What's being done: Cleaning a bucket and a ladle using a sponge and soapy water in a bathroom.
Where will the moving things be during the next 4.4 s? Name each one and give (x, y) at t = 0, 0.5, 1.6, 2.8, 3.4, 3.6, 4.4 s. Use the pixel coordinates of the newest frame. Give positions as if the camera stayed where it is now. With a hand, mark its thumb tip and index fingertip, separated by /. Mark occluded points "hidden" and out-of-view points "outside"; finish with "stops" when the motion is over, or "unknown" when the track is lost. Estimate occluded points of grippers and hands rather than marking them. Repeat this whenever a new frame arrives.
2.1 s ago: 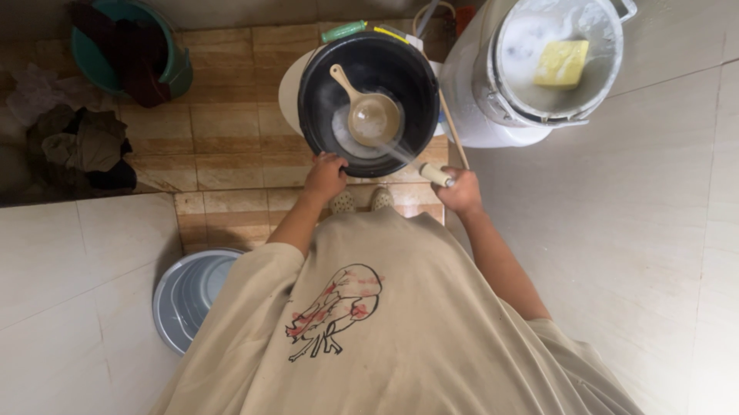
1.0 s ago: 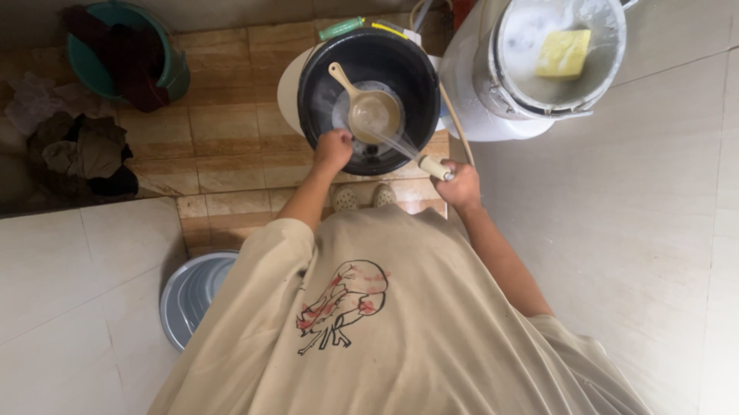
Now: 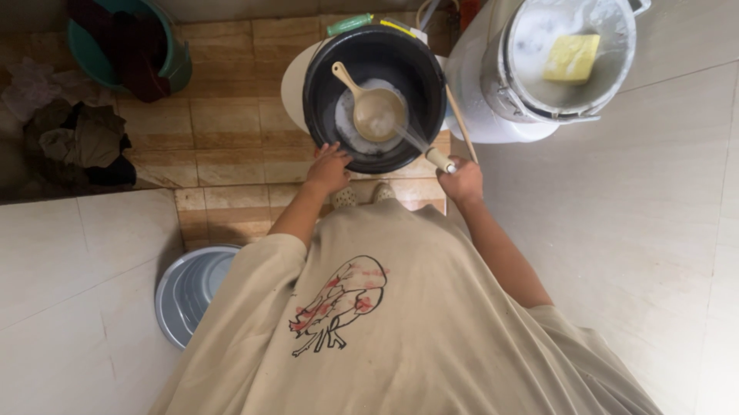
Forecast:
cream spray nozzle with hose: (440, 160) (423, 160) (434, 124) (426, 155) stops
left hand: (348, 175)/(351, 157) (348, 173)/(351, 157) (442, 167)/(442, 141) (446, 175)/(445, 156) stops
right hand: (442, 167)/(445, 162) (433, 167)/(434, 158) (423, 131)/(445, 126) (374, 100)/(391, 102) (401, 87)/(404, 92) (387, 91)/(397, 93) (384, 82)/(392, 104)

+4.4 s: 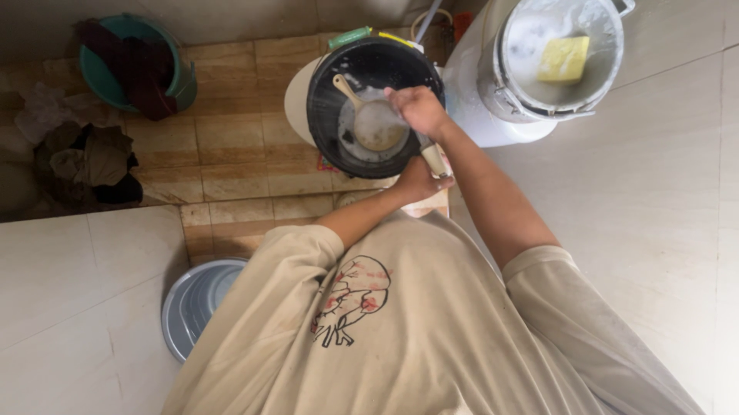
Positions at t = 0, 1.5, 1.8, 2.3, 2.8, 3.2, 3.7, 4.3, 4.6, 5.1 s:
cream spray nozzle with hose: (434, 160) (433, 160) (426, 157) (412, 145) (426, 154) (443, 171) (476, 154) (478, 165) (489, 160) (481, 164)
left hand: (452, 181)/(450, 166) (452, 178)/(447, 161) (448, 174)/(442, 163) (436, 157)/(433, 153) (438, 173)/(441, 168) (388, 138)/(399, 139) (356, 169)/(355, 154) (355, 180)/(350, 162) stops
right hand: (386, 92)/(395, 113) (397, 83)/(398, 106) (413, 104)/(405, 102) (431, 170)/(427, 142) (431, 161)/(434, 144) (436, 170)/(445, 167) (471, 156)/(480, 156) (468, 165)/(475, 166) (482, 160)/(487, 161) (476, 165)/(480, 167)

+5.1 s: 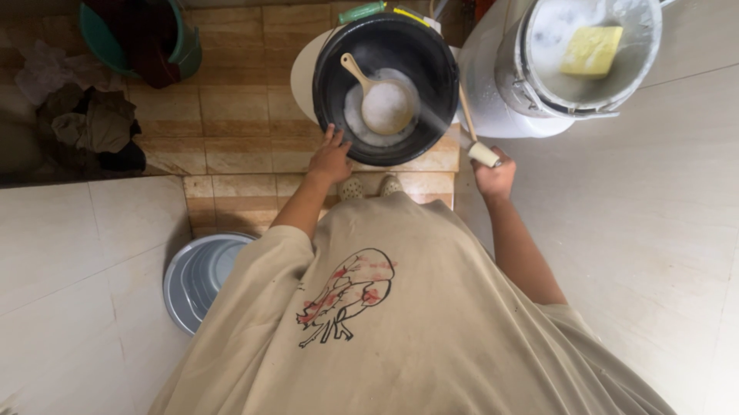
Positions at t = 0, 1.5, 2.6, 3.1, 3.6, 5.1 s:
cream spray nozzle with hose: (484, 154) (468, 154) (467, 164) (466, 166) (456, 147) (472, 152)
left hand: (350, 166)/(350, 144) (347, 155)/(347, 141) (354, 158)/(351, 139) (370, 128)/(376, 121) (350, 150)/(354, 137) (352, 161)/(356, 151)
right hand: (479, 155)/(483, 157) (465, 155)/(472, 157) (458, 167)/(467, 168) (455, 165)/(465, 168) (459, 152)/(464, 147) (469, 152)/(475, 153)

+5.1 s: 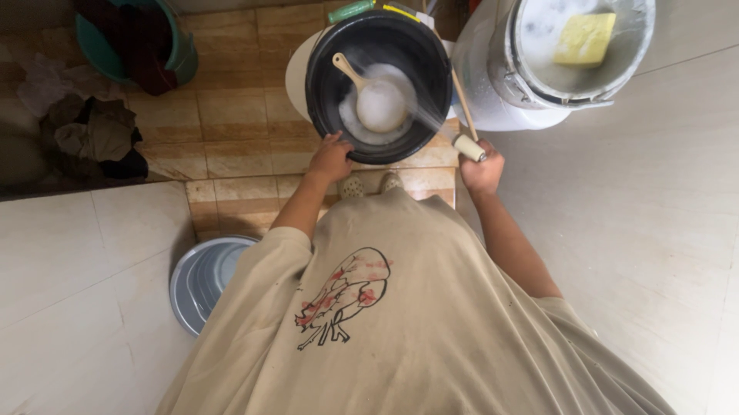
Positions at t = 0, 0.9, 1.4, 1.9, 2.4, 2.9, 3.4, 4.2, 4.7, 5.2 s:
beige plastic ladle: (379, 104) (379, 104) (379, 104) (379, 104) (379, 104) (379, 104) (379, 104) (367, 76) (365, 76) (365, 100)
cream spray nozzle with hose: (469, 148) (447, 148) (439, 168) (411, 183) hidden hidden hidden hidden hidden hidden
left hand: (348, 160)/(353, 150) (349, 162)/(353, 150) (350, 164)/(353, 151) (360, 156)/(358, 143) (356, 154)/(360, 139) (351, 151)/(355, 137) (369, 94)/(371, 75) (352, 122)/(350, 100) (334, 121)/(332, 92) (339, 137)/(339, 124)
right hand: (465, 148)/(471, 149) (452, 154)/(456, 150) (444, 170)/(439, 162) (421, 192)/(417, 177) (401, 182)/(405, 168) (420, 171)/(425, 157) (438, 146)/(441, 129) (413, 100)/(419, 91) (428, 57)/(434, 43) (424, 37)/(433, 43)

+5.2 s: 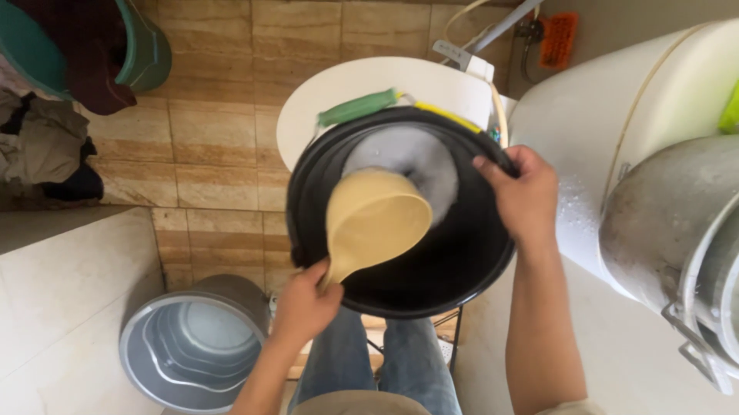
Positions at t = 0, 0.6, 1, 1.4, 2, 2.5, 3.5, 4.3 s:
black plastic bucket: (402, 212) (390, 120) (393, 116) (390, 125) (386, 125) (386, 119) (439, 131) (413, 132)
beige plastic ladle: (375, 221) (392, 197) (394, 203) (392, 212) (388, 210) (376, 205) (312, 268) (243, 222)
left hand: (334, 283)/(335, 256) (381, 232)/(381, 238) (378, 226)/(381, 231) (375, 226)/(379, 229) (376, 217)/(382, 230) (359, 226)/(350, 218) (310, 264)/(294, 244) (295, 251)/(292, 231)
right hand: (479, 158)/(491, 167) (426, 171)/(434, 162) (425, 183)/(427, 180) (427, 188)/(425, 188) (413, 200)/(416, 198) (432, 193)/(441, 192) (453, 230)/(469, 242) (448, 231)/(460, 236)

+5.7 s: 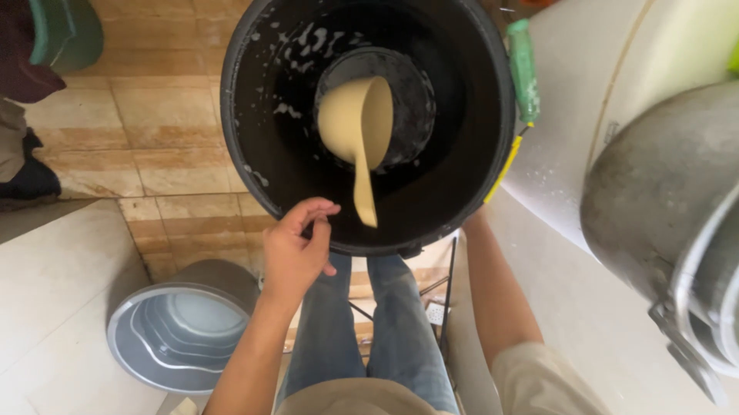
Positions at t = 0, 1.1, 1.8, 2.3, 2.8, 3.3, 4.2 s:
cream spray nozzle with hose: hidden (499, 327) (497, 395) (498, 337) (505, 323) (520, 322) (505, 310)
left hand: (324, 217)/(331, 203) (365, 287)/(368, 254) outside (414, 372)/(454, 374) (348, 194)/(354, 183) (326, 222)/(324, 201) (334, 225)/(325, 195)
right hand: (464, 189)/(465, 182) (537, 287)/(560, 256) (560, 384)/(559, 339) (476, 335)/(500, 326) (495, 322)/(505, 318) (503, 320)/(512, 316) (495, 313)/(502, 304)

